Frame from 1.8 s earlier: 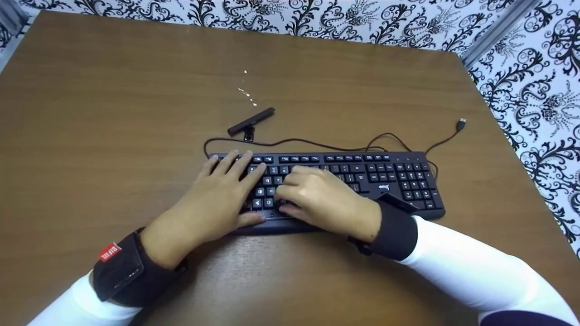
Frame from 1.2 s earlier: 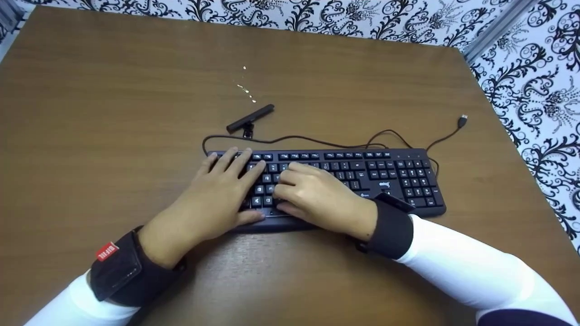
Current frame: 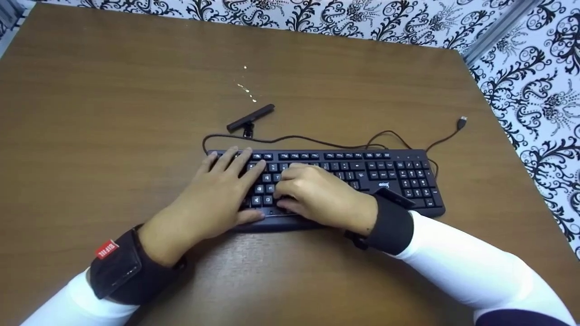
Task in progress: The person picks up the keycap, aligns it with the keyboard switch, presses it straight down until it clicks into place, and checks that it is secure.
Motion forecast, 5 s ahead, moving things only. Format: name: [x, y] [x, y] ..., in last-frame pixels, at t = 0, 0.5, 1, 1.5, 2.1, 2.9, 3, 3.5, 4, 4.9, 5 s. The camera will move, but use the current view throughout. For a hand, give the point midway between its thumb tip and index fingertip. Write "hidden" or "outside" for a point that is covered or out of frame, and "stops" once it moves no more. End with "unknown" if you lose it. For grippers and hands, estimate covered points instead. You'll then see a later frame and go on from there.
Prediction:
small black keycap: [248, 134] [248, 134] [248, 134] [248, 134] [246, 134] [254, 132] [255, 132] [261, 130] [277, 136] [298, 171] [297, 171]
right hand: [277, 204] [278, 206] [277, 206] [273, 155] [252, 134] [250, 138] [251, 137] [264, 135] [281, 141] [301, 173] [300, 172]

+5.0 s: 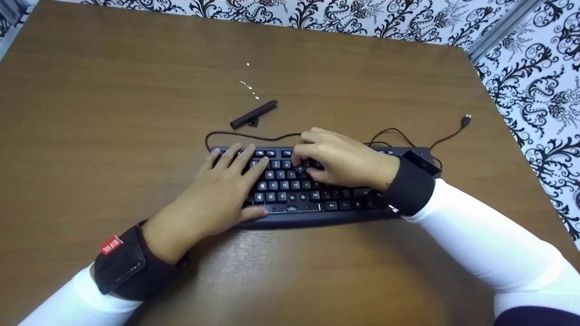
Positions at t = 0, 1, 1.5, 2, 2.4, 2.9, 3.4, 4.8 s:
small black keycap: [301, 168] [306, 165] [302, 168] [297, 186] [295, 194] stops
right hand: [304, 170] [299, 170] [299, 174] [295, 190] [296, 198] [294, 199] stops

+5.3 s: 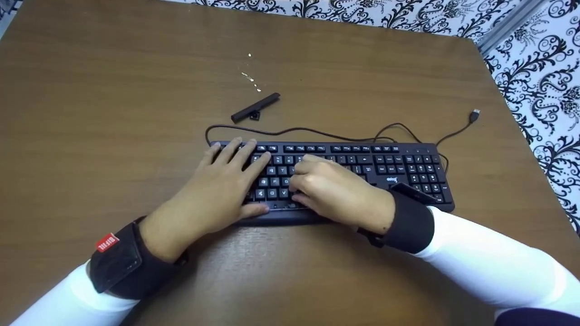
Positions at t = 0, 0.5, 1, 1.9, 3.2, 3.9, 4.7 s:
small black keycap: [255, 115] [255, 115] [255, 115] hidden [280, 118] [294, 115] [295, 116]
right hand: [294, 198] [294, 194] [266, 129] [258, 126] [282, 123] [300, 119] [302, 123]

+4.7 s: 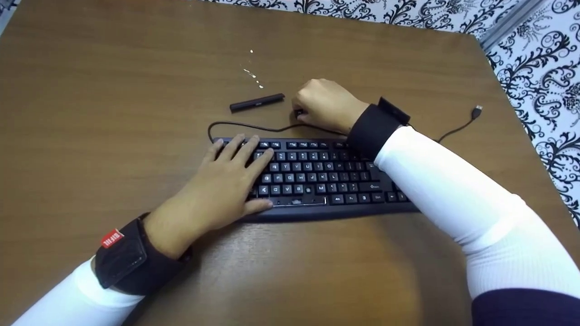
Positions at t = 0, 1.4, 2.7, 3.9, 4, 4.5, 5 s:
small black keycap: [298, 112] [310, 188] hidden [310, 188] stops
right hand: [305, 119] [308, 194] [311, 196] [279, 106] [273, 106] stops

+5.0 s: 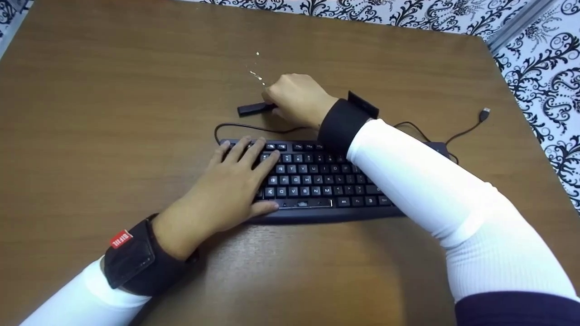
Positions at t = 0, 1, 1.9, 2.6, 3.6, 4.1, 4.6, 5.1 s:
long black spacebar keycap: [261, 108] [266, 110] [295, 197] [294, 204] stops
right hand: [277, 111] [283, 116] [313, 198] [309, 207] stops

